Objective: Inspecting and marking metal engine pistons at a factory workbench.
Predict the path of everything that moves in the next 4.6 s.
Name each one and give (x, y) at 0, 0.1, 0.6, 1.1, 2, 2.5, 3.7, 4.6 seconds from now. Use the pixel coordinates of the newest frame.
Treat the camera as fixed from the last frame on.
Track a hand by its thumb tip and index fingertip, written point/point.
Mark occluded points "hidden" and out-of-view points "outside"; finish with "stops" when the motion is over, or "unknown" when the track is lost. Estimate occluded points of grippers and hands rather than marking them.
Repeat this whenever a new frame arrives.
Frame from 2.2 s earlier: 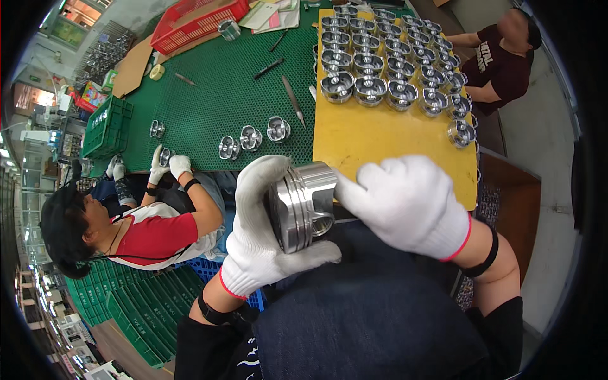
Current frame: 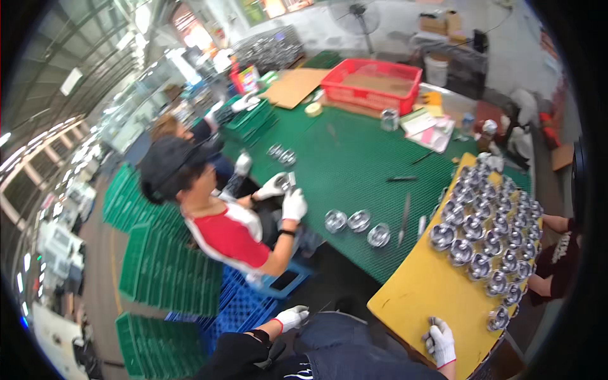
silver metal piston: (498, 319) (498, 319) (498, 319) (498, 319) (498, 319) (508, 313) (369, 270) (403, 280)
small pointed metal hand tool: (432, 323) (430, 317) (429, 320) (446, 337) hidden hidden (406, 295) (444, 294)
left hand: (309, 312)/(308, 309) (296, 333)/(293, 329) (293, 341)/(290, 337) (286, 288)/(286, 283) (303, 295)/(303, 290) (329, 295)/(330, 283) (353, 280)/(376, 234) (375, 267)/(401, 246)
right hand: (430, 325)/(428, 317) (428, 327)/(427, 315) (424, 328)/(426, 316) (439, 337)/(441, 335) (486, 307)/(495, 298) (503, 304)/(510, 297) (419, 313)/(414, 289) (458, 307)/(458, 282)

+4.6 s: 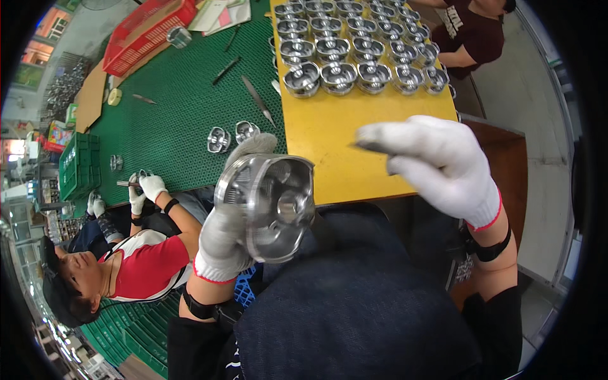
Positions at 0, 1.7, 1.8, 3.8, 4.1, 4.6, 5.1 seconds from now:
silver metal piston: (266, 206) (196, 155) (196, 155) hidden hidden hidden hidden
silver metal piston: (435, 80) (435, 80) (435, 80) (276, 178) (285, 198) (228, 199) (283, 185)
small pointed metal hand tool: (369, 146) (437, 136) (437, 126) (373, 158) (358, 149) (322, 129) hidden
left hand: (227, 210)/(260, 138) (190, 173)/(191, 169) (192, 173)/(193, 168) (274, 187)/(267, 133) (306, 269)/(258, 140) (208, 235)/(192, 148) (329, 260)/(250, 133)
right hand: (405, 146)/(374, 118) (423, 144)/(428, 133) (430, 134)/(435, 123) (411, 159)/(381, 142) (366, 169)/(327, 160) (368, 157)/(334, 129) (365, 162)/(326, 143)

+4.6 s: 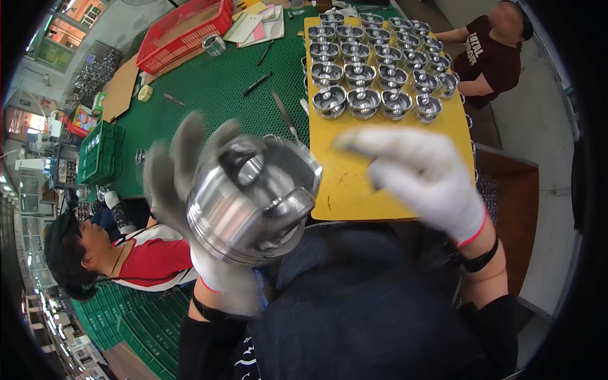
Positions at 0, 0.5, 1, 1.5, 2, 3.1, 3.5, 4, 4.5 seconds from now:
silver metal piston: (254, 199) (305, 192) (253, 155) (243, 171) (213, 163) (225, 153) stops
silver metal piston: (427, 107) (427, 107) (427, 107) (427, 107) (427, 107) (427, 107) (395, 149) (319, 201) (260, 210)
small pointed metal hand tool: (344, 145) hidden hidden hidden (412, 191) (422, 118) (426, 165) (349, 190) hidden
left hand: (237, 225)/(226, 150) (340, 260)/(280, 142) (183, 155)/(267, 112) (158, 167)/(251, 125) (187, 167)/(214, 154) (243, 197)/(240, 187) (341, 182)/(328, 130) (329, 266)/(292, 147) (310, 283)/(221, 168)
right hand: (382, 172)/(354, 146) (379, 179)/(346, 158) (492, 116)/(473, 105) unknown

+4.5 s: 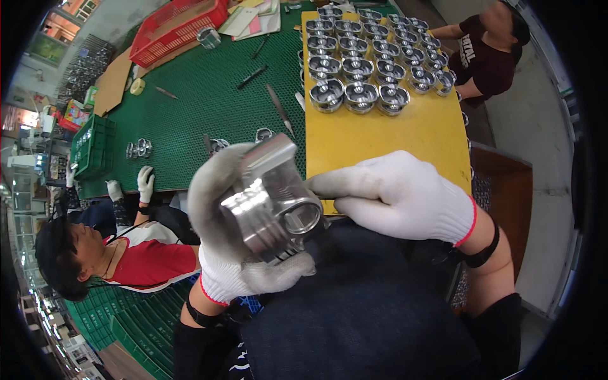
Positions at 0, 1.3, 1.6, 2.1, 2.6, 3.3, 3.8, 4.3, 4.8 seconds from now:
silver metal piston: (272, 199) (219, 155) (214, 143) stops
silver metal piston: (392, 99) (392, 99) (392, 99) (395, 98) (330, 139) (314, 142) (297, 150) (311, 131) (231, 173)
small pointed metal hand tool: hidden (388, 184) (406, 186) (390, 112) hidden hidden (360, 144) (372, 165) (378, 176)
left hand: (314, 278)/(225, 157) (202, 157)/(211, 153) (205, 144)/(210, 141) (223, 183)/(222, 177) (285, 158)/(311, 119) (327, 245)/(267, 109) (299, 202)/(276, 118) (337, 231)/(273, 115) (220, 173)/(226, 169)
right hand: (345, 204)/(315, 189) (397, 196)/(392, 186) (406, 198)/(407, 187) (386, 117)/(389, 107) (376, 195)/(353, 169) (371, 175)/(349, 160) (406, 149)/(372, 128) (340, 178)/(327, 157) (387, 186)/(380, 173)

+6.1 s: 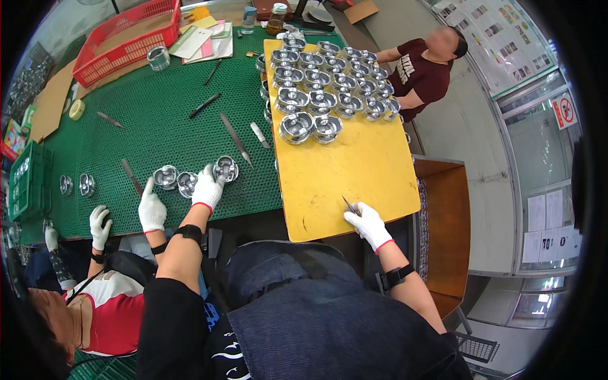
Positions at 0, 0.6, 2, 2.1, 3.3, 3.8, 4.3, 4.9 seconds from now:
silver metal piston: (326, 128) (323, 143) (374, 233) (359, 227) (208, 212) (210, 198) (189, 183) hidden
silver metal piston: (296, 127) (296, 127) (296, 127) (296, 127) (296, 127) (296, 127) (298, 128) (325, 212)
small pointed metal hand tool: (351, 206) (325, 154) (378, 168) (390, 163) (343, 193) (346, 198) (299, 145) (358, 176)
left hand: (222, 177)/(209, 165) (245, 254)/(230, 238) (386, 288)/(289, 194) (363, 288)/(295, 185) (188, 219)/(197, 210) (199, 194)/(203, 189) (191, 202)/(185, 196) (331, 241)/(272, 170)
right hand: (346, 213)/(349, 210) (324, 161)/(323, 154) (388, 203)/(372, 185) (396, 192)/(381, 170) (348, 199)/(341, 191) (348, 204)/(344, 199) (297, 153)/(297, 137) (361, 191)/(350, 161)

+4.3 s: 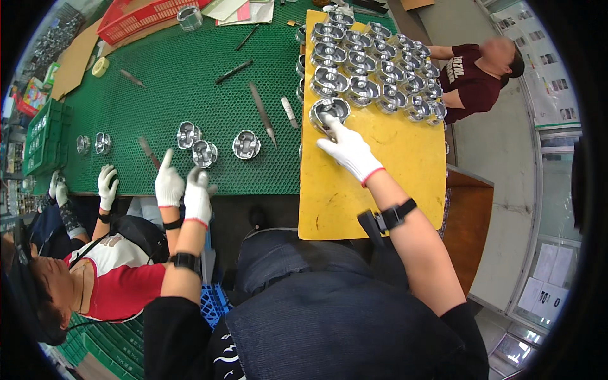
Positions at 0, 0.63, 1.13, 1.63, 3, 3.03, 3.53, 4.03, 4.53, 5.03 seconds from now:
silver metal piston: (329, 114) (327, 251) (391, 286) (305, 268) (230, 203) (230, 200) (211, 165) (225, 169) stops
silver metal piston: (436, 113) (436, 113) (436, 113) (436, 113) (436, 113) (436, 113) (436, 113) (434, 110) (419, 182) (375, 266)
small pointed metal hand tool: (328, 132) (385, 198) (398, 203) (413, 210) (377, 196) (377, 195) (377, 194) (427, 116) (444, 196) hidden
left hand: (203, 173)/(199, 166) (328, 289)/(283, 173) (380, 331)/(347, 215) (217, 280)/(260, 208) (213, 199)/(218, 194) (214, 197)/(217, 192) (196, 164)/(195, 159) (216, 229)/(214, 219) (389, 233)/(357, 161) (365, 307)/(355, 205)
right hand: (324, 141)/(327, 122) (385, 214)/(381, 179) (399, 248)/(389, 237) (425, 232)/(406, 205) (380, 203)/(377, 194) (380, 202)/(378, 194) (381, 200)/(380, 192) (423, 120)/(428, 110) (430, 208)/(424, 197) (409, 241)/(391, 232)

